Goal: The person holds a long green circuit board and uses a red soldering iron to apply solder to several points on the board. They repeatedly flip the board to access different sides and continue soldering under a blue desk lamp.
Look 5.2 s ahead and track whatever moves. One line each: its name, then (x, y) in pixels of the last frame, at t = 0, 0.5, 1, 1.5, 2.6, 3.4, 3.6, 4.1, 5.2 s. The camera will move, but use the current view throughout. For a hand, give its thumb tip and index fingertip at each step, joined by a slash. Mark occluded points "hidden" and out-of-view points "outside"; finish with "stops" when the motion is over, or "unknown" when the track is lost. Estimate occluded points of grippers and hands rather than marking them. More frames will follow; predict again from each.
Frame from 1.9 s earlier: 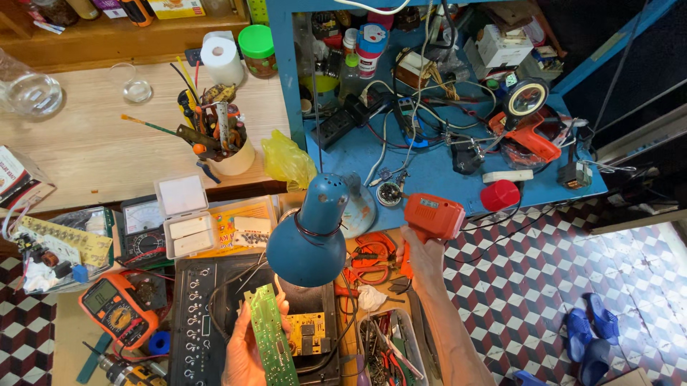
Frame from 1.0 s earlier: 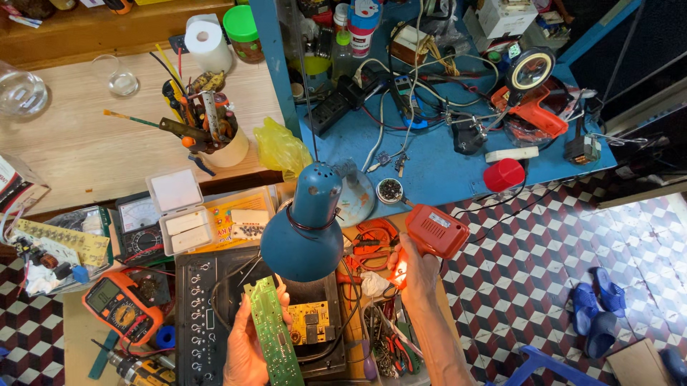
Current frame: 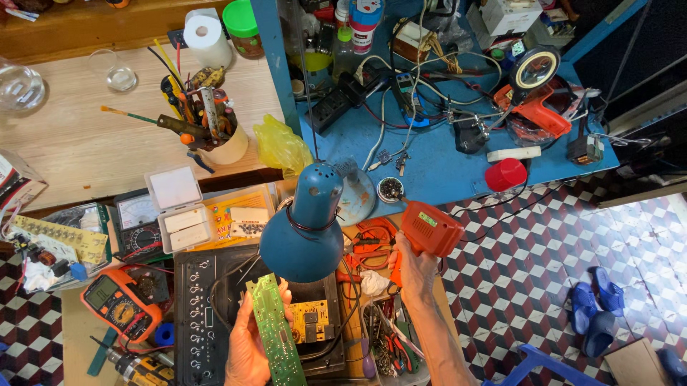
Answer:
long green circuit board: (276, 332) (279, 342) (286, 355) (289, 347) stops
red soldering gun: (429, 231) (429, 224) (432, 317) (384, 326) (366, 316) (364, 317) (363, 317) (364, 317) (381, 329)
left hand: (248, 293)/(278, 285) (253, 294)/(283, 285) (264, 286)/(301, 283) (262, 284)/(298, 277) (261, 281)/(296, 279) (261, 282)/(296, 281) (261, 283)/(295, 282) (264, 283)/(297, 282) (258, 282)/(295, 276)
right hand: (401, 235)/(402, 236) (399, 230)/(400, 231) (392, 323)/(393, 313) (343, 351)/(340, 337) (331, 337)/(333, 330) (330, 338)/(332, 331) (330, 338)/(330, 334) (329, 337)/(331, 332) (340, 341)/(340, 332)

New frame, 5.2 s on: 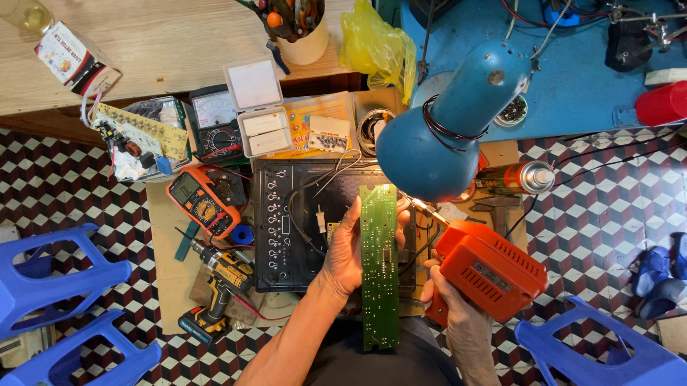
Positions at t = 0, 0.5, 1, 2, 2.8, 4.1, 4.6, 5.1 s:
long green circuit board: (380, 265) (385, 266) (359, 241) (363, 251) (378, 259) (374, 262) stops
red soldering gun: (487, 271) (495, 281) (568, 192) (551, 176) (457, 260) (453, 258) (455, 255) (459, 253)
left hand: (357, 199)/(393, 198) (363, 199)/(399, 200) (337, 193)/(374, 195) (343, 195)/(371, 195) (351, 196)/(382, 198) stops
right hand: (437, 273)/(435, 263) (453, 270)/(462, 251) (527, 184)/(521, 187) (518, 170)/(516, 174) (419, 275)/(411, 262) (410, 274)/(444, 237) (444, 265)/(447, 226) (415, 269)/(417, 257)

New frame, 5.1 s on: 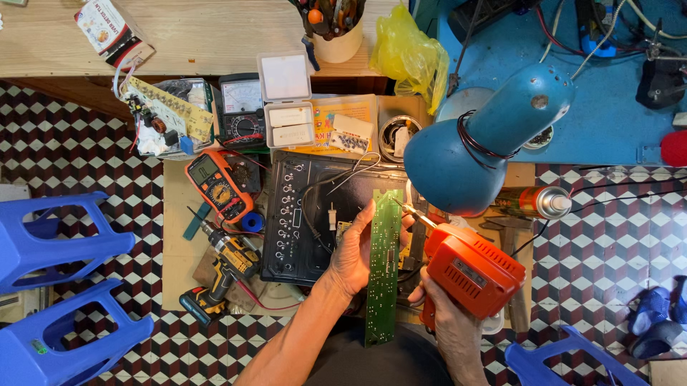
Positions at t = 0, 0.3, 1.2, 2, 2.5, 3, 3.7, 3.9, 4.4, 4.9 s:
long green circuit board: (384, 267) (383, 267) (383, 266) (384, 268) (381, 269) (387, 221) (397, 214) (395, 217) (387, 223) (374, 237)
red soldering gun: (472, 270) (471, 269) (472, 271) (507, 286) (518, 296) (523, 302) (523, 307) (521, 308) (559, 271) (593, 185)
left hand: (370, 203)/(400, 210) (369, 203)/(400, 209) (370, 204)/(397, 208) (367, 201)/(408, 208) (372, 209)/(403, 207) (407, 232)/(406, 207) (410, 227)/(404, 202) (413, 229)/(404, 202) (393, 219)/(399, 209) (381, 203)/(390, 201)
right hand: (426, 281)/(428, 269) (425, 278)/(429, 267) (427, 281)/(426, 273) (458, 282)/(461, 265) (469, 289)/(473, 274) (473, 296)/(477, 278) (475, 299)/(480, 283) (474, 301)/(479, 284) (514, 262)/(512, 255) (551, 180)/(547, 184)

